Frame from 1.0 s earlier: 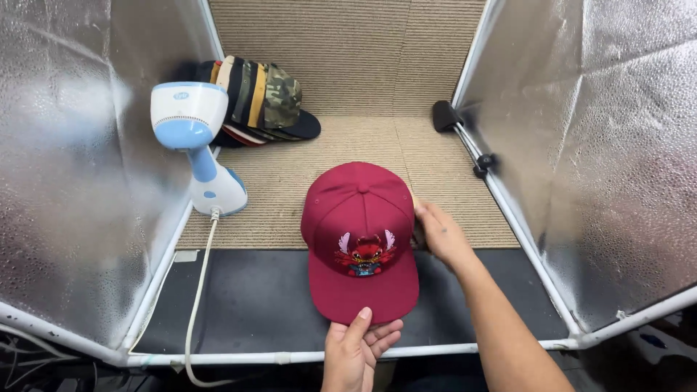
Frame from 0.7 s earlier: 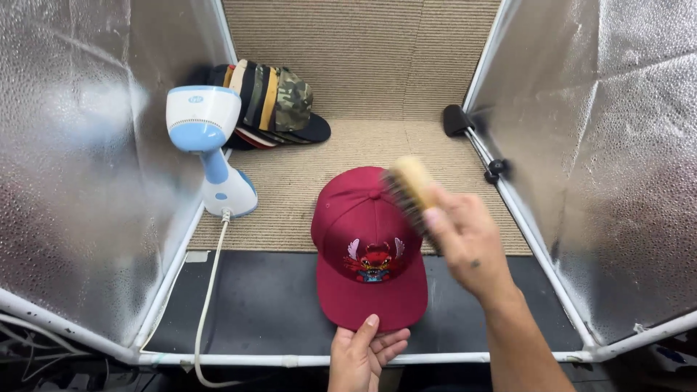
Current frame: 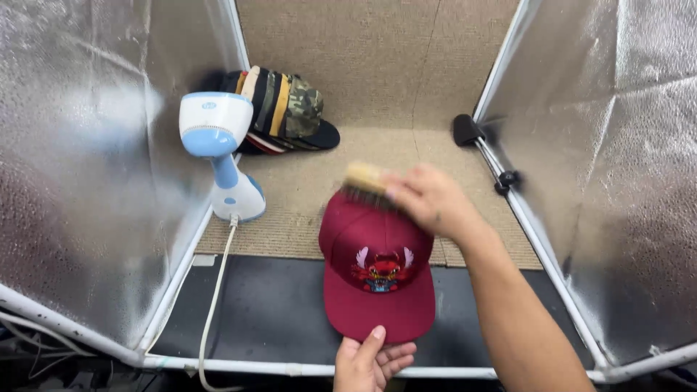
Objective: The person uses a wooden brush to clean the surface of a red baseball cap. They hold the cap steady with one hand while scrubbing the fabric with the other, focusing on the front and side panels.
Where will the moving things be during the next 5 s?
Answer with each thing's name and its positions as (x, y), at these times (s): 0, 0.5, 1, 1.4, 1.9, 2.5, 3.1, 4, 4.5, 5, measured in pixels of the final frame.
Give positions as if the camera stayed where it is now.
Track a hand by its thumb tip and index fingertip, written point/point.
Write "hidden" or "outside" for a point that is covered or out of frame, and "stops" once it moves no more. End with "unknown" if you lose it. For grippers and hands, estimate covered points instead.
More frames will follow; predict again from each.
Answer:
wooden bristle brush: (381, 188) (381, 190) (413, 169) (401, 179) (387, 177) (382, 176) (437, 220) (433, 238) (392, 236) (337, 180)
left hand: (382, 327)/(378, 315) (380, 325)/(379, 314) (380, 328)/(379, 317) (380, 328)/(379, 318) (378, 326)/(382, 319) (377, 328)/(380, 320) (377, 326)/(377, 326) (379, 329)/(380, 318) (427, 300)/(396, 244) (342, 196)/(324, 168)
right hand: (391, 192)/(382, 175) (395, 195)/(385, 175) (422, 163)/(410, 160) (404, 173)/(411, 190) (395, 167)/(396, 181) (390, 172)/(386, 177) (446, 226)/(446, 212) (429, 236)/(432, 248) (383, 279)/(419, 235) (373, 273)/(379, 240)

